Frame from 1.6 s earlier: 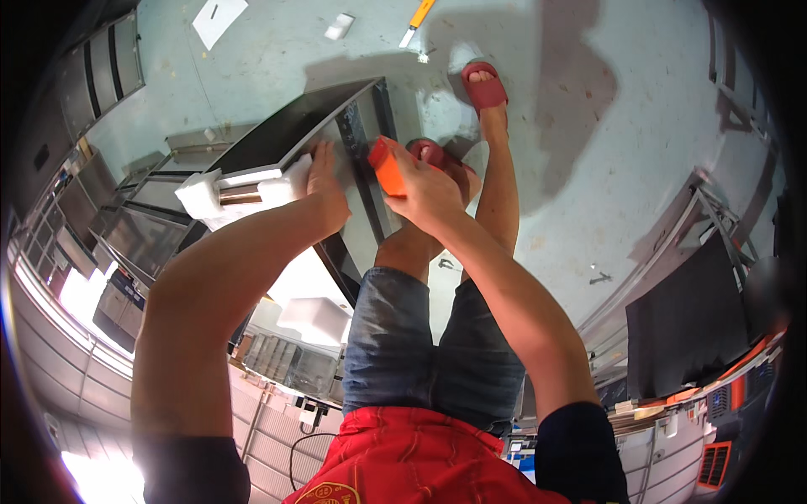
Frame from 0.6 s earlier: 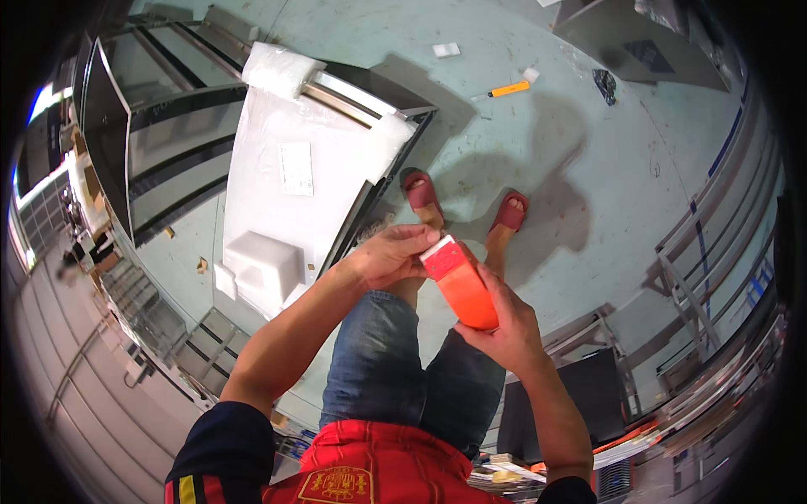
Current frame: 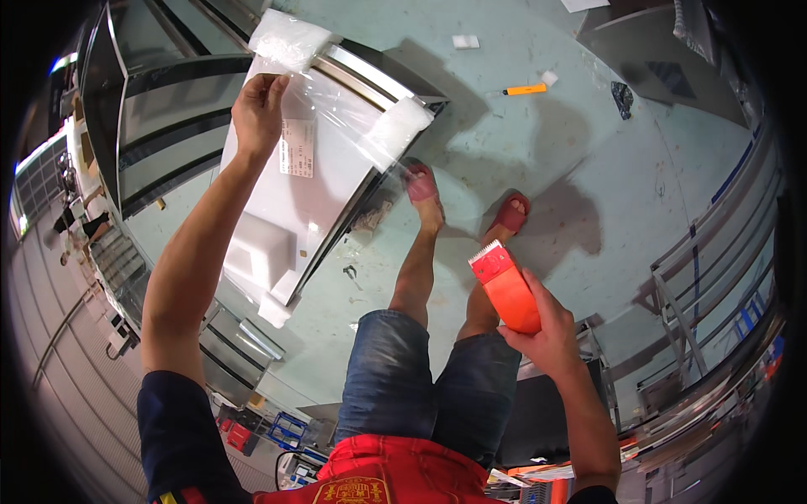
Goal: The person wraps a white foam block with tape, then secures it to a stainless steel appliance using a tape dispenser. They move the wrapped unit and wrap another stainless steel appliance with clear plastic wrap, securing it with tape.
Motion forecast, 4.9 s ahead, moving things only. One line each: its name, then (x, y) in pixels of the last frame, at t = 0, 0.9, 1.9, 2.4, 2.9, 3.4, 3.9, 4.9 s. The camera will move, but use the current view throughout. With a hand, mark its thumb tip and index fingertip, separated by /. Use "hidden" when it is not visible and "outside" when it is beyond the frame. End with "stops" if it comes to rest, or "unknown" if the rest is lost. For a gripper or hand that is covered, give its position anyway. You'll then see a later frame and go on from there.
orange tape dispenser: (506, 289) (501, 238) (411, 150) (479, 197) (495, 228) (492, 252) (519, 230) (497, 183)
left hand: (284, 79)/(281, 86) (363, 114)/(311, 76) (353, 168)/(380, 136) (361, 175)/(374, 149) (427, 163)/(439, 164) (452, 193)/(457, 200) (323, 62)/(317, 61) (412, 117)/(397, 68)
right hand: (500, 326)/(524, 266) (501, 264)/(511, 217) (413, 178)/(426, 150) (475, 223)/(488, 186) (496, 267)/(512, 207) (496, 300)/(516, 227) (521, 270)/(539, 210) (502, 213)/(506, 165)

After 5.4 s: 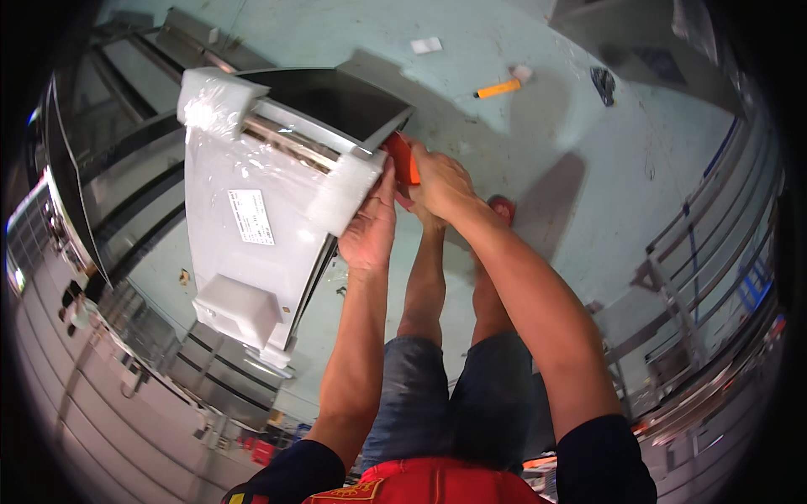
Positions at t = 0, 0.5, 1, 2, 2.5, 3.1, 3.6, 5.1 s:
orange tape dispenser: (401, 159) (428, 186) (476, 264) (450, 379) (390, 365) (340, 146) (431, 3) (565, 82)
left hand: (344, 192)/(363, 158) (359, 205)/(369, 177) (387, 167)/(403, 143) (469, 303)/(480, 300) (374, 273)/(389, 267) (295, 277)/(283, 292) (334, 209)/(285, 249) (419, 126)/(429, 129)
right hand: (415, 189)/(413, 136) (430, 198)/(441, 158) (500, 283)/(507, 237) (510, 373)/(486, 321) (514, 341)/(447, 269) (493, 100)/(389, 68) (563, 15)/outside (598, 94)/(561, 51)

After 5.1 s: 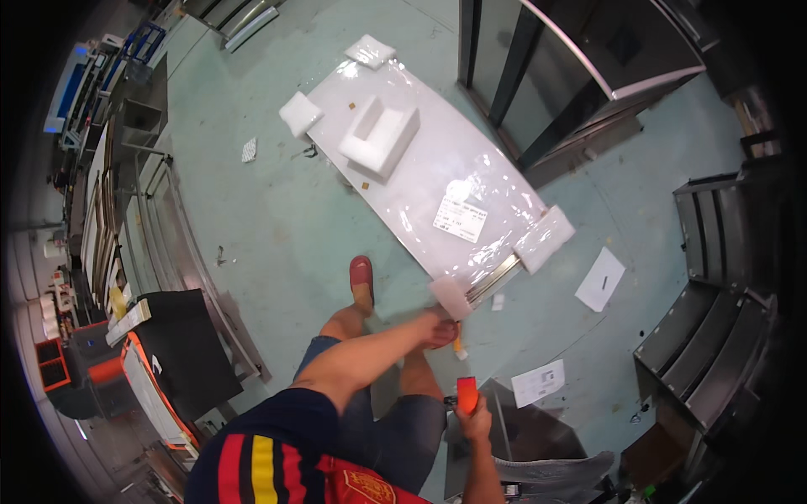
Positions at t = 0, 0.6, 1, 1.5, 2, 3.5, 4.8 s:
orange tape dispenser: (467, 394) (449, 435) (392, 451) outside outside (530, 502) (530, 502)
large notched white foam block: (378, 136) (414, 156) (387, 226) (385, 179) (358, 277) (544, 335) (544, 335)
left hand: (456, 303)/(450, 303) (394, 164)/(384, 157) (368, 227)/(370, 233) (364, 179)/(366, 192) (343, 311)/(342, 309) (280, 478)/(282, 467) (258, 389)/(268, 390)
right hand: (455, 406)/(479, 390) (437, 431)/(457, 433) (377, 428)/(401, 437) (426, 479)/(436, 487) (515, 484)/(526, 497) (448, 467)/(445, 460) (331, 320)/(343, 333)

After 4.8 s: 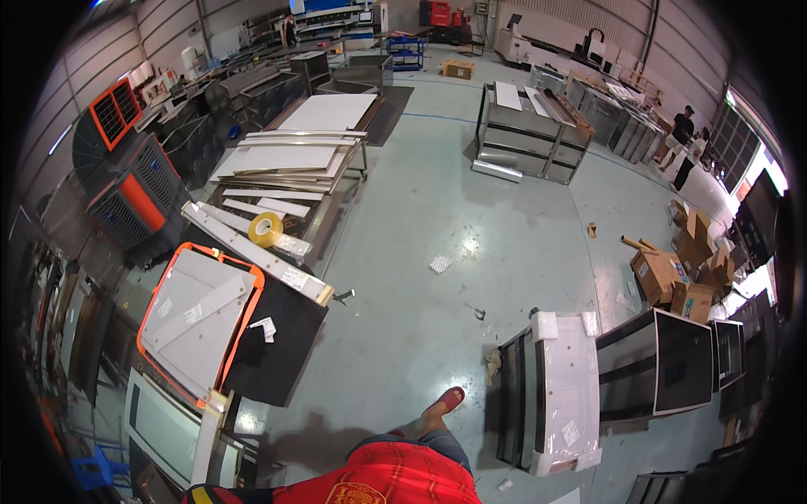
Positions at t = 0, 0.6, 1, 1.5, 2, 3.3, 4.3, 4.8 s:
left hand: (347, 439)/(344, 443) (385, 387)/(375, 395) (446, 348)/(441, 351) (433, 350)/(425, 354) (434, 332)/(427, 330) (487, 423)/(482, 414) (500, 365)/(497, 365) (448, 302)/(433, 303)
right hand: (474, 442)/(468, 452) (511, 416)/(506, 426) (498, 383)/(492, 390) (463, 402)/(457, 409) (466, 377)/(462, 385) (349, 446)/(348, 437) (406, 460)/(401, 456) (531, 469)/(519, 473)

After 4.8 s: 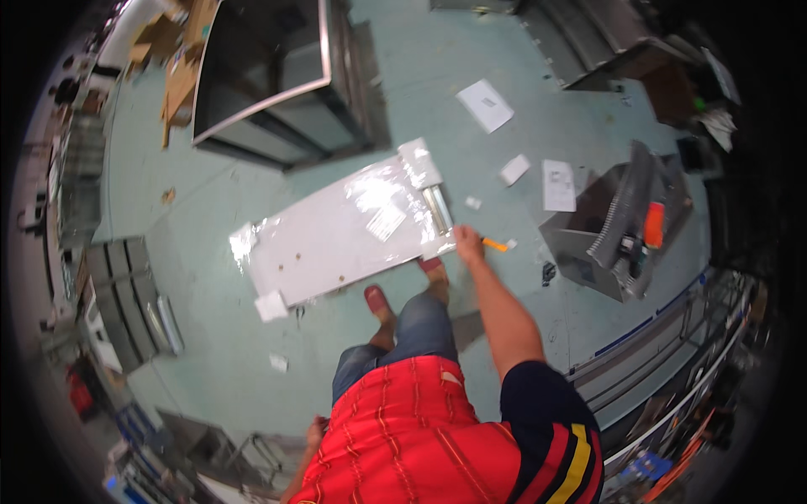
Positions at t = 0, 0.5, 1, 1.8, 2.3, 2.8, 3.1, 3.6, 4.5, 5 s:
stainless steel cabinet with white panel: (343, 231) (347, 245) (334, 245) (267, 263) (258, 272) (238, 265) (240, 276) (224, 295) (245, 308) (245, 308)
left hand: (317, 410)/(325, 411) (406, 441)/(405, 441) (447, 401)/(446, 394) (355, 420)/(357, 413) (385, 409)/(389, 404) (327, 422)/(329, 418) (293, 417)/(295, 415) (200, 412)/(203, 411) (192, 336)/(186, 331) (188, 326)/(186, 324)
right hand: (453, 226)/(460, 228) (432, 204)/(438, 209) (425, 206)/(427, 215) (274, 227)/(282, 229) (200, 276)/(206, 277) (207, 301)/(213, 300) (213, 305)/(217, 305) (192, 314)/(189, 298) (187, 376)/(190, 369) (193, 381)/(198, 377)

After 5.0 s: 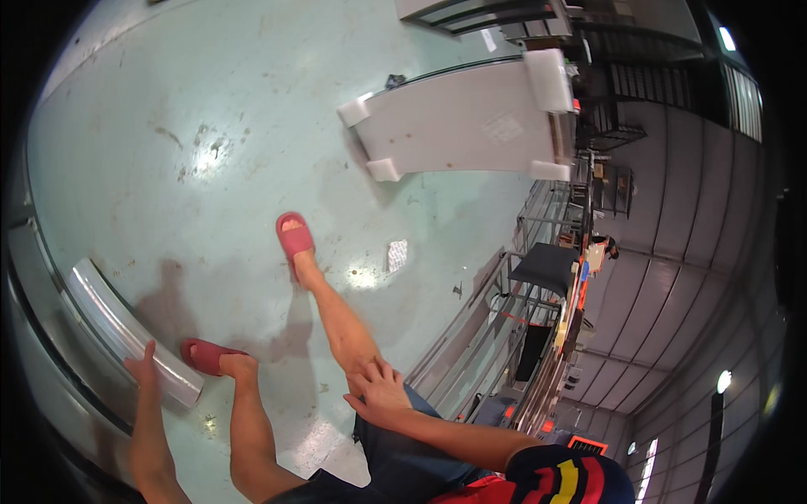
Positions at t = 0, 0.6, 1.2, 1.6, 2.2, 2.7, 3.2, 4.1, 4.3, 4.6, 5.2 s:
roll of clear plastic wrap: (131, 338) (299, 366) (335, 362) (335, 360) (330, 359) (317, 361) (321, 356) (328, 363) (332, 362) stops
left hand: (143, 341)/(129, 346) (273, 355)/(274, 358) (308, 389)/(326, 384) (308, 393)/(317, 396) (298, 397)/(313, 398) (287, 402)/(299, 400) (280, 388)/(287, 386) (311, 395)/(303, 403) stops
right hand: (348, 398)/(351, 376) (320, 381)/(312, 365) (344, 379)/(337, 366) (339, 406)/(338, 383) (331, 407)/(322, 390) (308, 394)/(318, 378) (310, 383)/(320, 368) (343, 384)/(339, 381) (341, 389)/(339, 388) (336, 388)/(338, 390) (326, 364)/(326, 368)

